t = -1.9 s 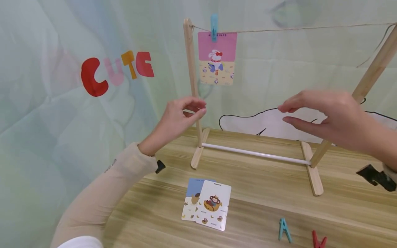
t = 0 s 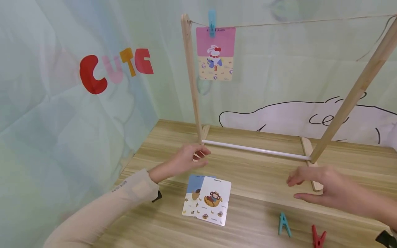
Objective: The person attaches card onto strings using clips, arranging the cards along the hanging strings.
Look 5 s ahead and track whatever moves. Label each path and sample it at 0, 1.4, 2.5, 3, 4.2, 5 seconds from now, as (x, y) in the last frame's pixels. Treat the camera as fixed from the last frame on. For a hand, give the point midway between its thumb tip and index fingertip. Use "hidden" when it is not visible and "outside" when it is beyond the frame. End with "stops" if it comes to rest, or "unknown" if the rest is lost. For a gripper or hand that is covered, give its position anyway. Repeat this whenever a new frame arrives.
teal clothespin: (283, 224) (283, 224) (283, 224) (283, 224) (290, 231) hidden
left hand: (202, 158) (203, 180) stops
right hand: (282, 193) (275, 224) (270, 228) (270, 230) (269, 231) (265, 231)

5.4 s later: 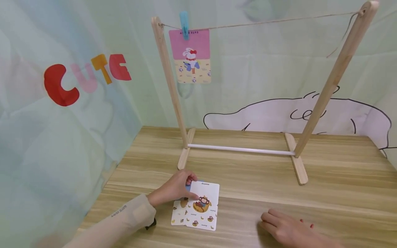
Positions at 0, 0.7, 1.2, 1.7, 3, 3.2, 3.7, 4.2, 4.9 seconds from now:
white monkey card: (202, 205) (202, 205) (202, 205) (202, 205) (200, 202) (200, 201) (201, 193) (201, 186) (204, 179)
teal clothespin: hidden hidden (274, 215) (272, 207) (276, 205) (275, 202) (277, 194) (277, 190) (275, 184)
left hand: (191, 188) (191, 188) (190, 188) (191, 188) (188, 185) (188, 182) (187, 177) (186, 173) (188, 168)
right hand: (252, 232) (251, 235) (252, 234) (255, 224) (263, 202) (265, 201) (269, 191) (271, 186) (271, 178)

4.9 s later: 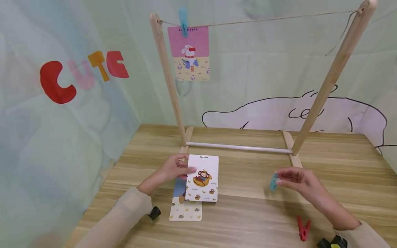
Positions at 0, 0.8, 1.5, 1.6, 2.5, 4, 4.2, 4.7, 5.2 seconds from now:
white monkey card: (202, 178) (206, 170) (210, 163) (210, 162) (214, 154) (223, 144) (224, 142) (227, 136) (228, 128)
teal clothespin: (274, 182) (273, 174) (273, 164) (273, 162) (272, 152) (271, 135) (271, 133) (272, 128) (271, 121)
left hand: (186, 166) (190, 158) (194, 151) (195, 150) (199, 143) (207, 133) (209, 132) (212, 126) (213, 119)
right hand: (269, 176) (267, 169) (267, 159) (267, 157) (266, 148) (265, 131) (265, 130) (266, 125) (265, 117)

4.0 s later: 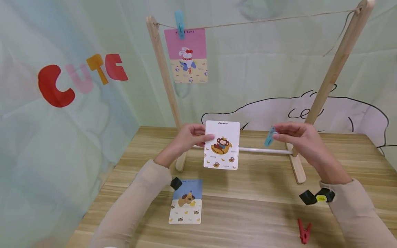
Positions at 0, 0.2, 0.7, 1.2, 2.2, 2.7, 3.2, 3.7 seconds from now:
white monkey card: (222, 145) (223, 143) (226, 137) (227, 129) (230, 117) (232, 110) (237, 100) (240, 87)
teal clothespin: (270, 136) (270, 135) (271, 130) (270, 122) (269, 105) (272, 99) (273, 90) (278, 77)
left hand: (206, 135) (207, 133) (210, 128) (211, 120) (214, 108) (214, 101) (219, 91) (221, 80)
right hand: (264, 133) (264, 131) (264, 126) (264, 118) (264, 102) (266, 95) (269, 85) (274, 73)

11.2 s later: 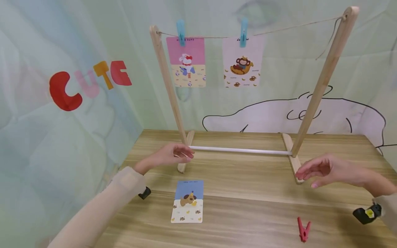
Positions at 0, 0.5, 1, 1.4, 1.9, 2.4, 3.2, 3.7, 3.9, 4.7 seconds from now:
left hand: (185, 157) (180, 171) (176, 177) (175, 180) stops
right hand: (296, 179) (296, 198) (294, 210) (294, 213) (294, 214) (295, 219) (295, 220) (295, 221) stops

